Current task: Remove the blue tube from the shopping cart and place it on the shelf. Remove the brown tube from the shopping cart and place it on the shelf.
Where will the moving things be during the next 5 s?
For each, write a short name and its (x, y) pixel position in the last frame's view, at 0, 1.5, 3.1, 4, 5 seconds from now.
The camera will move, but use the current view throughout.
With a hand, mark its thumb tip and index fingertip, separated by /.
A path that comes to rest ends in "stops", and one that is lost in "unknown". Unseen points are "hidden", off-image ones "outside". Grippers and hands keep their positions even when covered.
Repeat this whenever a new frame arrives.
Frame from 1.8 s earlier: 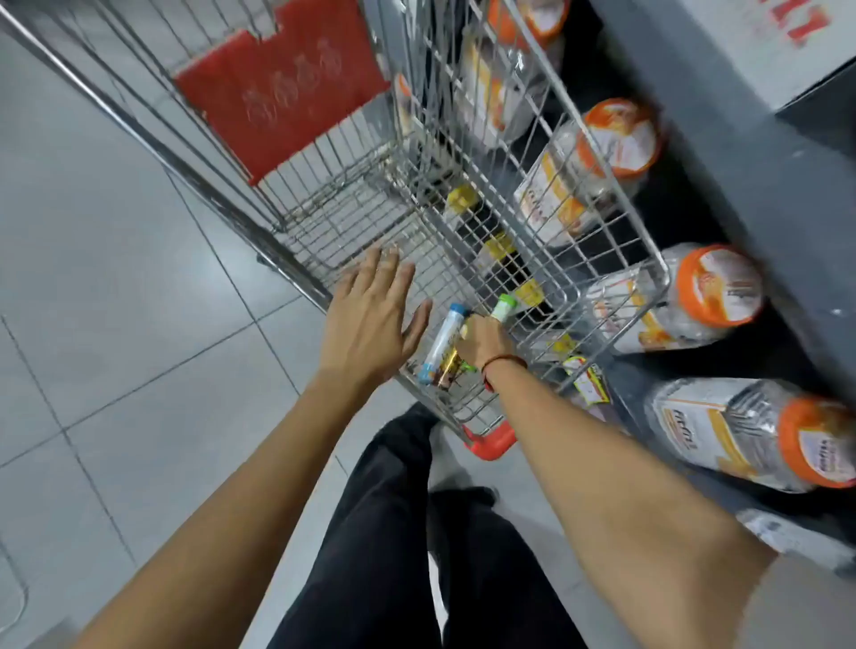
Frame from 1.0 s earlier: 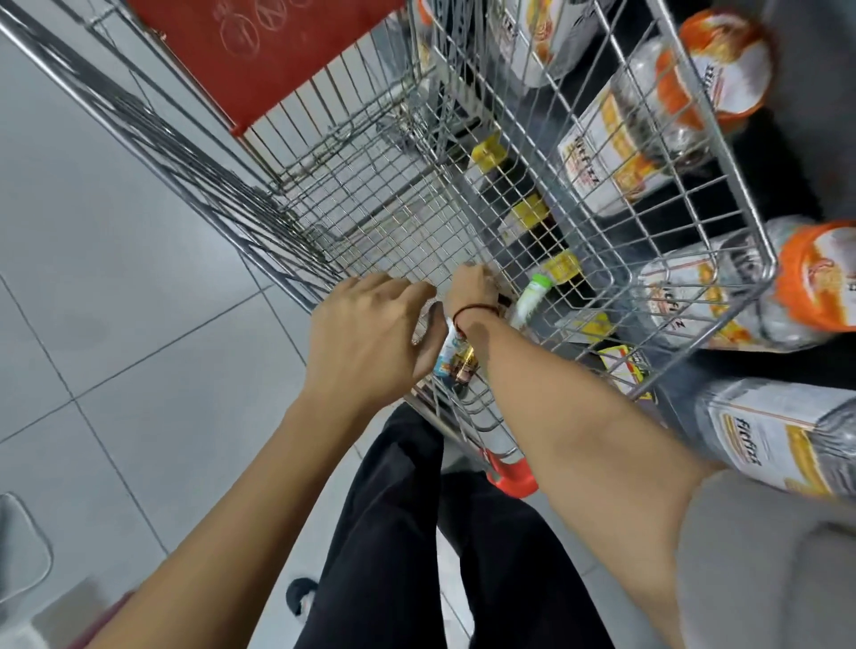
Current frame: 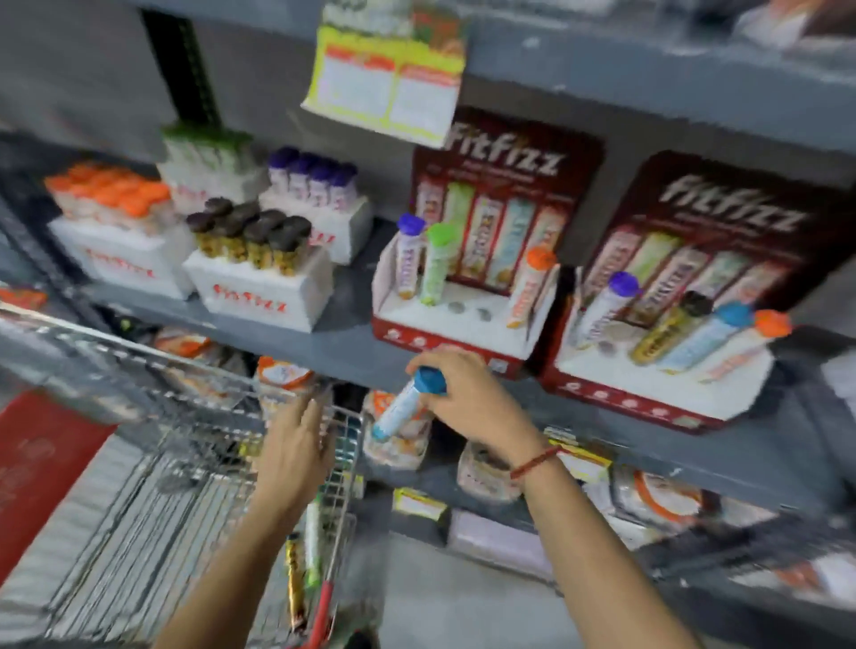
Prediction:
blue-capped tube: (405, 404) (508, 276) (492, 283) stops
brown-gold tube: (296, 582) (296, 582) (296, 582) (296, 582) (284, 495)
left hand: (330, 427)/(324, 399) (439, 414)/(440, 375) (332, 427)/(328, 403) (187, 585)/(177, 570) (222, 567)/(216, 547)
right hand: (429, 395)/(407, 370) (500, 239)/(532, 244) (369, 303)/(383, 307) (276, 554)/(288, 535) (306, 478)/(298, 477)

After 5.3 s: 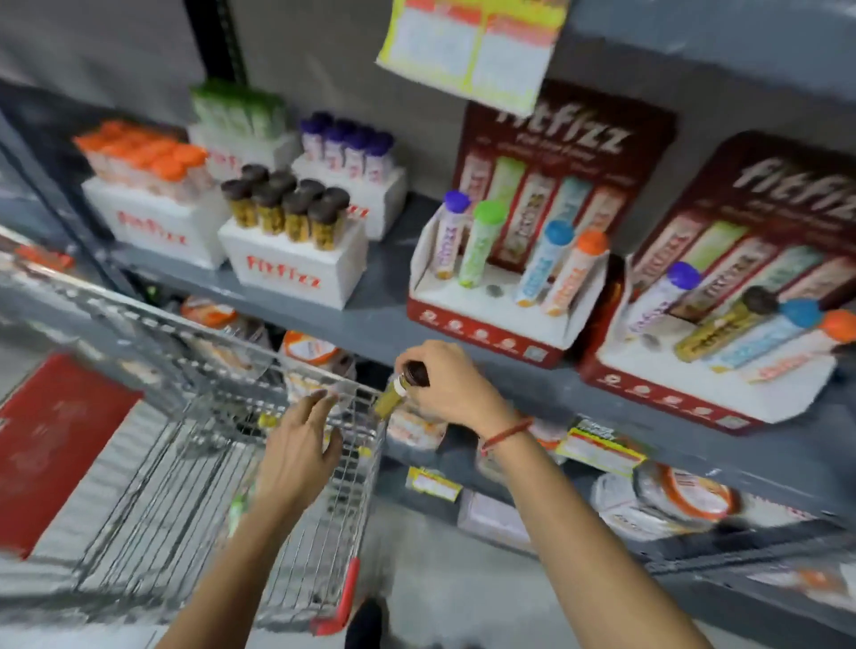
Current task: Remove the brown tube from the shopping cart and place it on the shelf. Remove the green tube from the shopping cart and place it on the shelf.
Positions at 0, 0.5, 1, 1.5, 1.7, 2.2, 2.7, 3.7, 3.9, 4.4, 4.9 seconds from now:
brown-gold tube: (397, 391) (569, 344) (557, 293) (521, 247) (516, 249) (511, 250) (507, 259) stops
green-capped tube: (237, 515) (237, 515) (237, 515) (237, 515) (237, 515) (237, 515) (237, 515) (237, 515) (237, 515) (237, 515) (98, 549)
left hand: (335, 434)/(332, 398) (472, 387)/(477, 357) (469, 393)/(475, 362) (465, 393)/(475, 356) (464, 393)/(473, 356) (464, 392)/(475, 355) (465, 393)/(475, 356) (136, 533)/(131, 515) (107, 565)/(98, 549) (96, 568)/(116, 564) (95, 567)/(116, 566)
right hand: (415, 383)/(396, 372) (595, 336)/(570, 308) (574, 270)/(559, 238) (513, 210)/(538, 202) (508, 214)/(530, 203) (508, 210)/(534, 206) (502, 233)/(527, 226) (212, 448)/(224, 443) (184, 515)/(191, 510) (164, 551)/(172, 531) (156, 539)/(160, 517)

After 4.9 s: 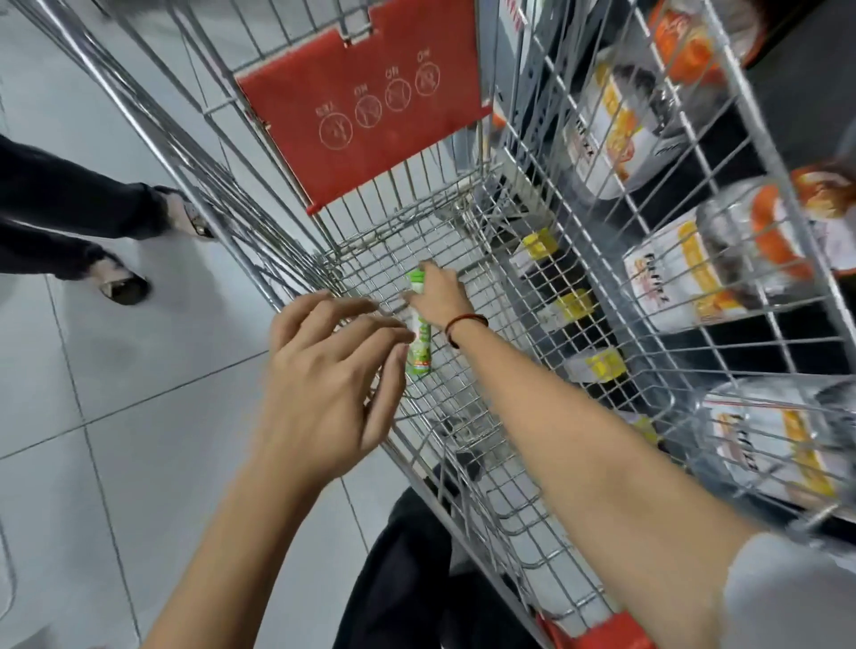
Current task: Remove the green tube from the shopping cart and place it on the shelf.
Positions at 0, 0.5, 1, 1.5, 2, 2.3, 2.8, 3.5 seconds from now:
left hand: (398, 337)/(405, 341) (419, 356)/(404, 355) (747, 409)/(768, 360) unknown
right hand: (407, 292)/(419, 272) (507, 317)/(521, 280) outside unknown

